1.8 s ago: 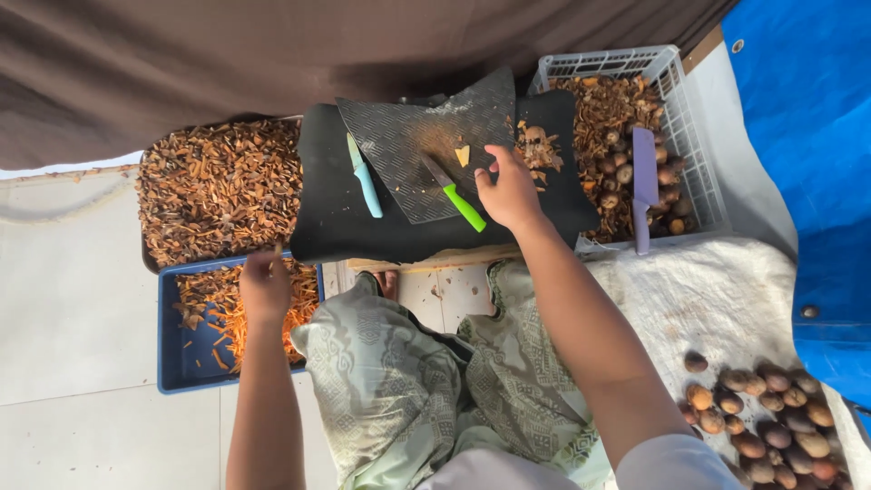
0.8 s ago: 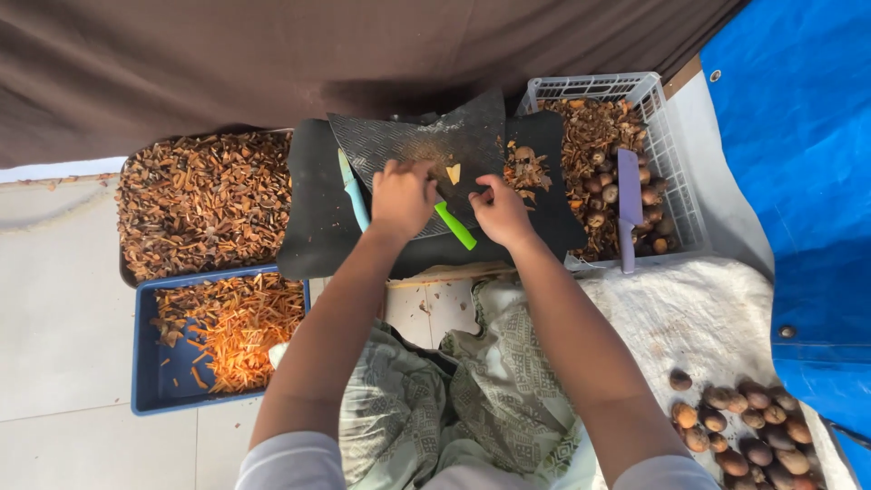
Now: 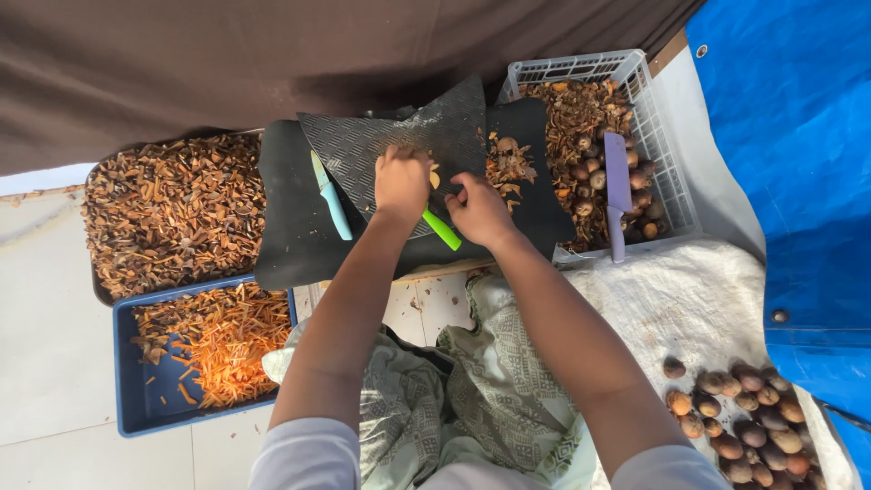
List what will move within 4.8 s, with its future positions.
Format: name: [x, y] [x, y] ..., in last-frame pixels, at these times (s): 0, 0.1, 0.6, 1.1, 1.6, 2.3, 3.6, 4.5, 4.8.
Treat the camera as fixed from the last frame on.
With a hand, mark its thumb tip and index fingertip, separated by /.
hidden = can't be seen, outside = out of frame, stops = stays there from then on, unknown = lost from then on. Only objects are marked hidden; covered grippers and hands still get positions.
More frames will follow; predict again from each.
green-handled knife: [427, 215] [427, 215] [426, 200] [414, 201] [411, 204] stops
pale betel nut slice: [433, 167] [421, 159] [391, 184] stops
left hand: [432, 163]/[422, 164] [417, 156]/[409, 160] [386, 192]/[387, 189] [393, 197]/[392, 188] stops
right hand: [449, 199]/[454, 185] [443, 205]/[446, 188] [439, 221]/[434, 200] [427, 220]/[422, 194] [425, 224]/[420, 198] [424, 223]/[418, 194] stops

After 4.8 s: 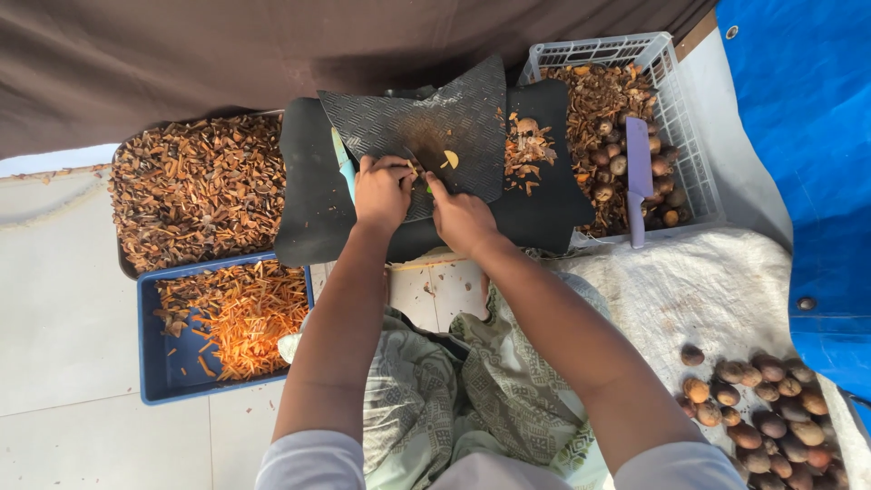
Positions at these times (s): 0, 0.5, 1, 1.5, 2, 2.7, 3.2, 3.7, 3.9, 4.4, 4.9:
green-handled knife: [426, 182] [425, 183] [429, 179] [431, 180] [432, 180] [438, 178] [427, 190] [426, 189] [428, 187] [432, 187] [441, 173]
left hand: [413, 179]/[412, 174] [410, 180]/[410, 174] [402, 176]/[409, 167] [405, 181]/[410, 173] [404, 183]/[415, 176] [402, 183]/[408, 175] [399, 180]/[402, 171] [395, 180]/[410, 170] [393, 177]/[400, 169] [396, 182]/[400, 162] [417, 187]/[416, 178]

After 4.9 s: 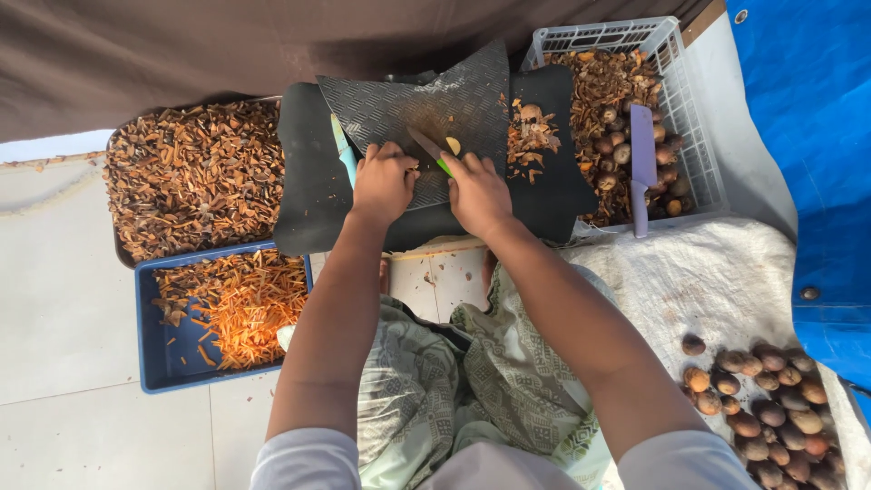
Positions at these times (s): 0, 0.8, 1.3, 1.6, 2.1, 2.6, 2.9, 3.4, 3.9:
pale betel nut slice: [412, 170] [411, 172] [421, 170] [423, 169] [428, 169] [398, 146] hidden hidden hidden
left hand: [416, 176]/[415, 167] [399, 177]/[403, 166] [410, 172]/[417, 167] [420, 176]/[419, 168] [420, 169]/[415, 168] [390, 162]/[394, 156] [257, 251]/[259, 244] [272, 218]/[273, 201] [436, 149]/[452, 139]
right hand: [453, 184]/[443, 156] [452, 181]/[452, 149] [450, 183]/[450, 152] [451, 183]/[451, 151] [452, 183]/[452, 151] [456, 179]/[457, 148] [459, 175]/[460, 144] [465, 174]/[469, 145] [468, 177]/[474, 153]

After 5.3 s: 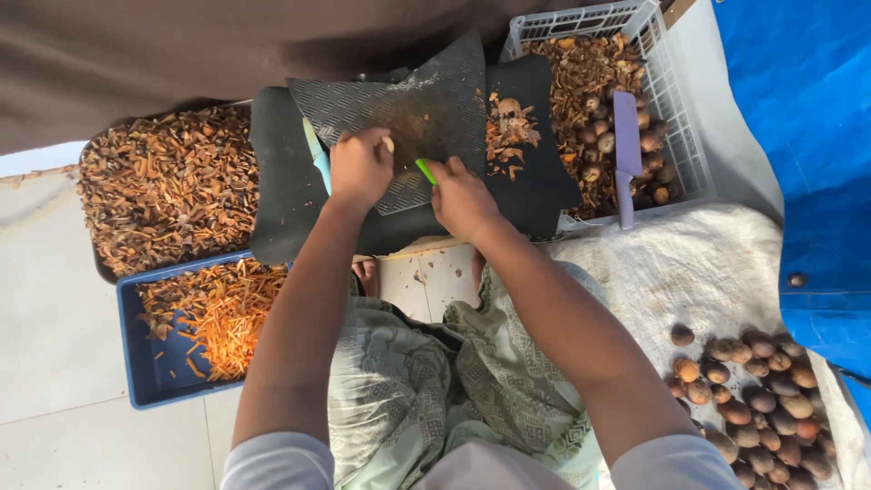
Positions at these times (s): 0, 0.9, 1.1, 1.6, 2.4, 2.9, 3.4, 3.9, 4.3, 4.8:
green-handled knife: [421, 163] [414, 178] [412, 178] [412, 174] [406, 174] stops
pale betel nut slice: [388, 143] [390, 162] stops
left hand: [383, 151]/[387, 139] [394, 171]/[394, 171] stops
right hand: [437, 191]/[428, 166] [426, 200]/[420, 170] [427, 200]/[418, 172] [424, 195]/[420, 167] [421, 196]/[412, 168] stops

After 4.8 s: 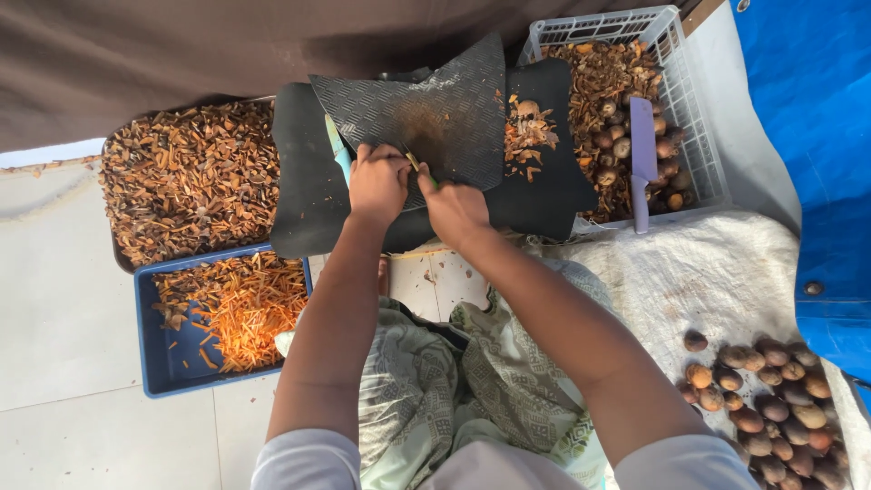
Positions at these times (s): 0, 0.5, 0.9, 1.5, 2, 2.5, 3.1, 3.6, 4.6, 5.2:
green-handled knife: [421, 173] [422, 173] [424, 173] [428, 168] [449, 158] [450, 159] [450, 160] [445, 158] [445, 160] [478, 142]
left hand: [408, 173]/[410, 168] [395, 168]/[401, 155] [395, 170]/[407, 156] [403, 171]/[398, 159] [408, 170]/[409, 166] [407, 167]/[403, 166] [406, 170]/[398, 164] [268, 209]/[274, 206] [352, 145]/[361, 144] [413, 162]/[406, 170]
right hand: [440, 201]/[425, 170] [442, 198]/[423, 170] [442, 198]/[424, 171] [442, 196]/[428, 170] [460, 181]/[450, 155] [452, 184]/[454, 149] [452, 184]/[454, 150] [452, 184]/[455, 149] [464, 189]/[465, 161] [481, 175]/[492, 163]

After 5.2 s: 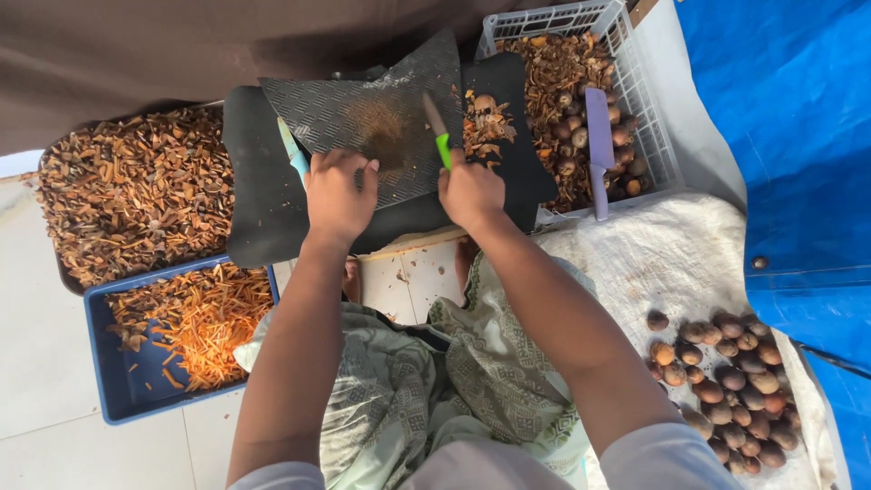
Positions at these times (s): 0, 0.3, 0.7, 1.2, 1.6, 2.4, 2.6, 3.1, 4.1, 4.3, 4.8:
green-handled knife: [442, 139] [461, 133] [510, 141] [510, 141] [510, 141] [510, 141] [510, 141] [510, 141] [510, 141] [510, 141] [483, 132]
whole round betel nut: hidden hidden hidden hidden hidden hidden hidden hidden [486, 103] [468, 106] [425, 133]
left hand: [375, 164]/[368, 172] [370, 166]/[374, 163] [379, 175]/[381, 153] [465, 150]/[468, 131] [501, 153]/[506, 137] [486, 154]/[491, 128] [483, 153]/[486, 128] [476, 153]/[480, 127] [472, 106]/[478, 86] [459, 113]/[459, 92] [429, 143]/[416, 118]
right hand: [446, 173]/[457, 161] [454, 164]/[473, 144] [493, 143]/[511, 132] [656, 174]/[660, 172] [660, 174]/[662, 171] [645, 153]/[637, 124] [638, 135]/[633, 121] [629, 130]/[622, 123] [500, 114]/[486, 76] [480, 119]/[467, 81] [475, 154]/[482, 135]

